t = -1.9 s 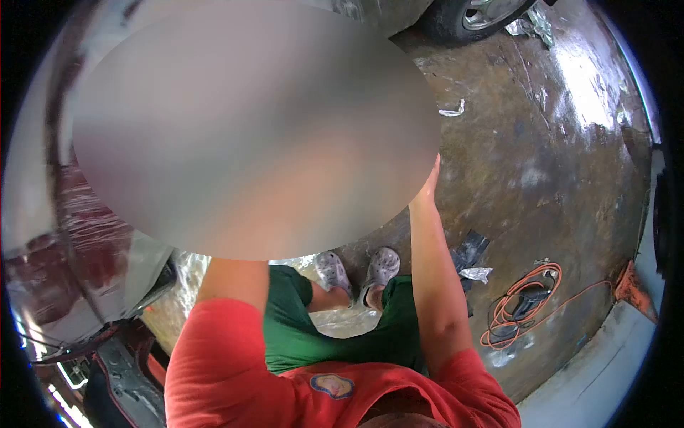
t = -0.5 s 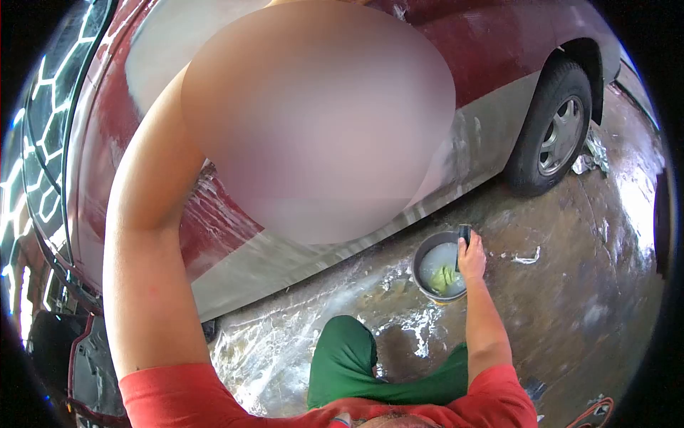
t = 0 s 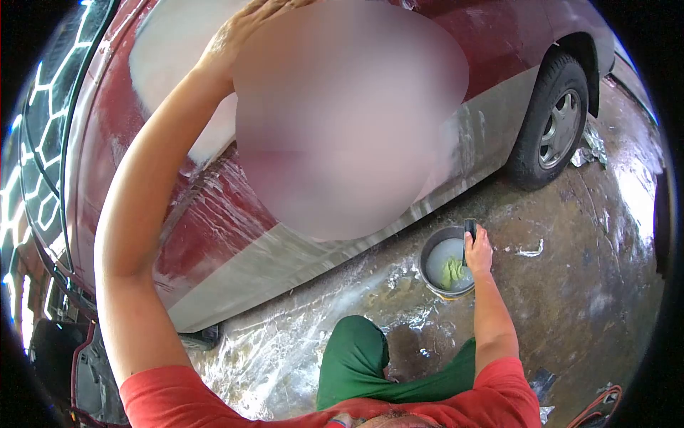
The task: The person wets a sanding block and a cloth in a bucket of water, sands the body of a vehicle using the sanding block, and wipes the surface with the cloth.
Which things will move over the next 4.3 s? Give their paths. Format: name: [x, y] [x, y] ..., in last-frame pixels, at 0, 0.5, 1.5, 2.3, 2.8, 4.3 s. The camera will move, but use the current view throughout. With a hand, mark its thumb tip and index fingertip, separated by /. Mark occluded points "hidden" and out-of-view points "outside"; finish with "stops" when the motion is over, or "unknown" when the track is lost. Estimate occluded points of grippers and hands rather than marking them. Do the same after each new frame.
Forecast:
left hand: [317, 54]/outside [302, 56]/outside [253, 95]/[250, 31] [369, 39]/outside [427, 185]/[423, 142] [438, 338]/[432, 338]
right hand: [469, 234]/[478, 225] [469, 234]/[479, 225] [467, 236]/[476, 226] [465, 236]/[475, 225] [480, 224]/[493, 223] [449, 311]/[451, 310]

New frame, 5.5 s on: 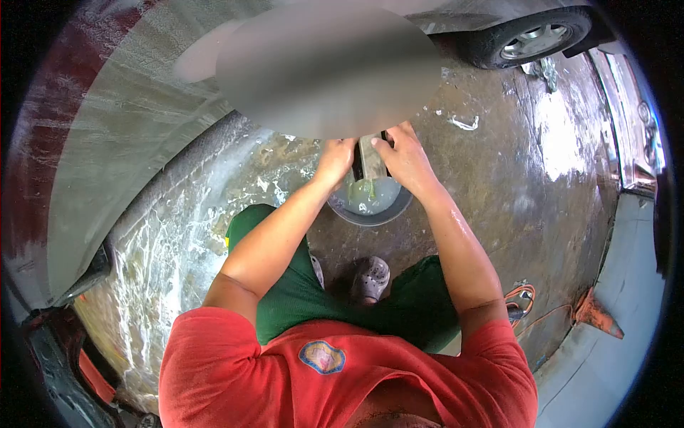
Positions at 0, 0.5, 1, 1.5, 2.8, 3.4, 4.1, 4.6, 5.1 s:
sanding block wrapped in black sandpaper: [370, 156] [372, 151] [378, 144] [378, 141] [435, 125] [428, 378] [526, 347] hidden hidden
left hand: [361, 128]/[361, 128] [352, 118]/[366, 121] [360, 120]/[373, 124] [367, 126]/[375, 130] [368, 195]/[366, 170] [362, 154]/[365, 172] unknown
right hand: [377, 141]/[380, 123] [381, 135]/[389, 111] [373, 139]/[389, 112] [373, 139]/[389, 113] [445, 108]/[424, 106] [426, 367]/[427, 367] [550, 333]/[546, 289] unknown

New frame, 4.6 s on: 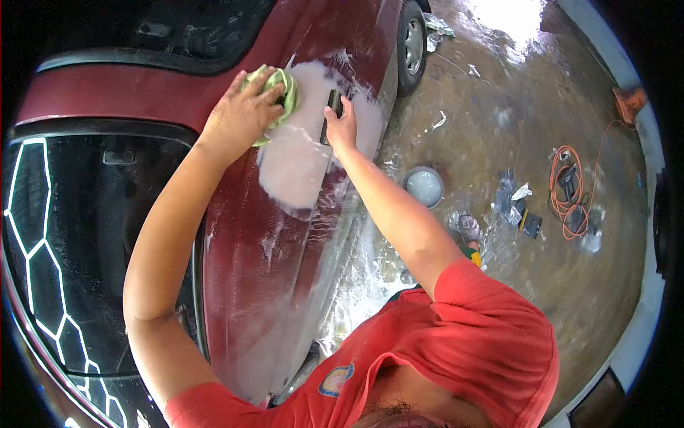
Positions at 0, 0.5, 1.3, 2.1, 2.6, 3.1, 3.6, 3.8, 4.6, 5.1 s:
sanding block wrapped in black sandpaper: [331, 116] [332, 118] [332, 111] [327, 120] [298, 151] [323, 119] [335, 109] [298, 144] [303, 134] [329, 112]
light green cloth: [276, 94] [263, 97] [260, 92] [260, 88] [261, 87] [261, 86] [262, 86] [261, 86] [265, 86] [267, 91]
left hand: [265, 120]/[276, 107] [264, 112]/[275, 94] [270, 108]/[278, 97] stops
right hand: [326, 109]/[341, 98] [338, 109]/[341, 99] [327, 103]/[339, 95] [325, 109]/[338, 101] [295, 140]/[314, 124] [319, 106]/[337, 94] [333, 97]/[344, 93] [294, 135]/[312, 117] [300, 126]/[317, 109] [325, 100]/[339, 92]

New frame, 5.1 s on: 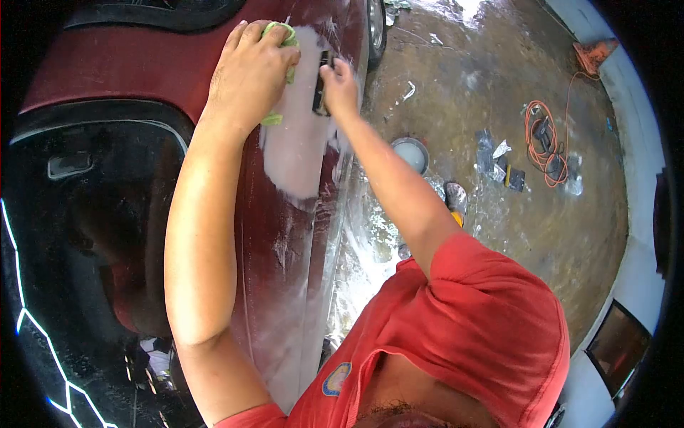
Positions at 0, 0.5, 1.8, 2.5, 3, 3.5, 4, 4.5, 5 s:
sanding block wrapped in black sandpaper: [323, 83] [321, 82] [290, 113] [307, 85] [290, 126] [311, 106] [315, 72] [315, 74] [303, 101]
light green cloth: [281, 43] [275, 33] [277, 33] [270, 28] [266, 24] [262, 25] [270, 30] [265, 24] [273, 33]
left hand: [275, 68]/[289, 55] [272, 53]/[283, 39] [274, 53]/[286, 45] [263, 53]/[281, 39] [274, 58]/[281, 45] [279, 60]/[284, 54] [279, 81]/[289, 53] [278, 65]/[277, 50] [276, 67]/[293, 39]
right hand: [318, 70]/[330, 62] [322, 65]/[334, 63] [284, 101]/[299, 81] [306, 68]/[320, 59] [286, 111]/[298, 85] [307, 77]/[320, 63] [316, 47]/[326, 44] [314, 52]/[325, 48] [301, 86]/[316, 72]

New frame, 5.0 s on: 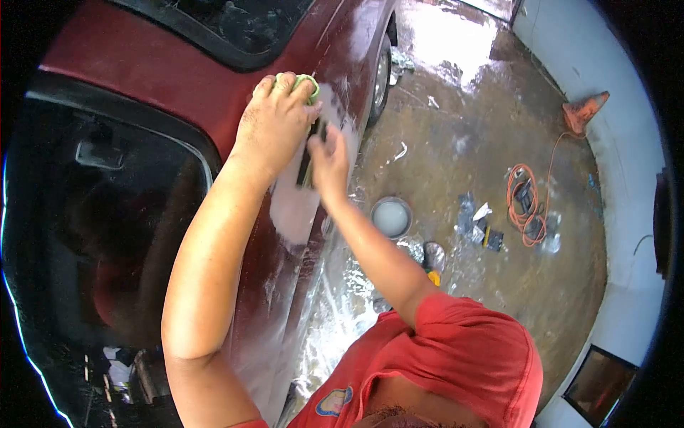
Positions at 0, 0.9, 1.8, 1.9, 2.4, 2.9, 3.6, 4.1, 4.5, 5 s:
sanding block wrapped in black sandpaper: [311, 154] [299, 182] [316, 166] [333, 148] [334, 149] [315, 166] [336, 150] [314, 150] [307, 145] [317, 141]
right hand: [313, 140]/[326, 129] [296, 175]/[311, 153] [311, 160]/[325, 142] [335, 136]/[344, 129] [337, 136]/[345, 131] [313, 156]/[329, 144] [337, 136]/[345, 133] [315, 139]/[328, 130] [312, 131]/[324, 121] [317, 128]/[329, 120]

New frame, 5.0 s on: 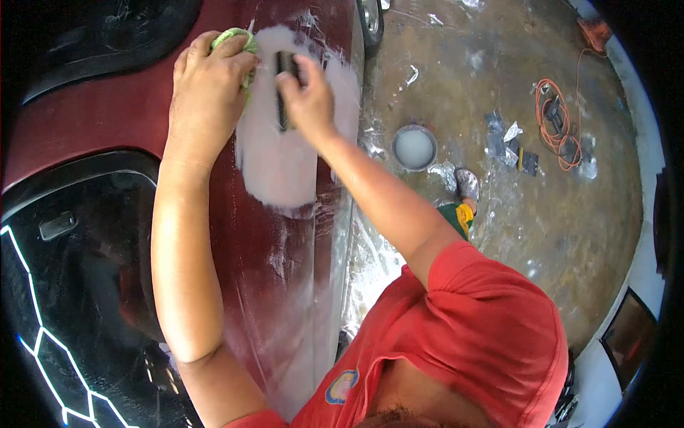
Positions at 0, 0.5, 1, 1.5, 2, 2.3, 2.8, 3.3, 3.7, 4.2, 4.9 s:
sanding block wrapped in black sandpaper: [286, 91] [303, 79] [273, 109] [274, 124] [299, 99] [273, 119] [296, 92] [280, 82] [286, 91] [266, 129] [310, 88]
left hand: [233, 75]/[250, 55] [227, 74]/[245, 49] [230, 74]/[248, 48] [228, 81]/[248, 51] [231, 80]/[249, 51] [232, 80]/[252, 52] [236, 77]/[251, 51] [234, 79]/[242, 68] [226, 75]/[242, 57] [233, 79]/[246, 59] [230, 76]/[248, 54]
right hand: [280, 78]/[295, 64] [301, 63]/[315, 54] [268, 99]/[286, 75] [266, 121]/[282, 90] [291, 89]/[304, 71] [268, 110]/[283, 84] [289, 81]/[303, 63] [273, 68]/[291, 54] [280, 77]/[294, 63] [257, 125]/[269, 93] [306, 73]/[318, 63]

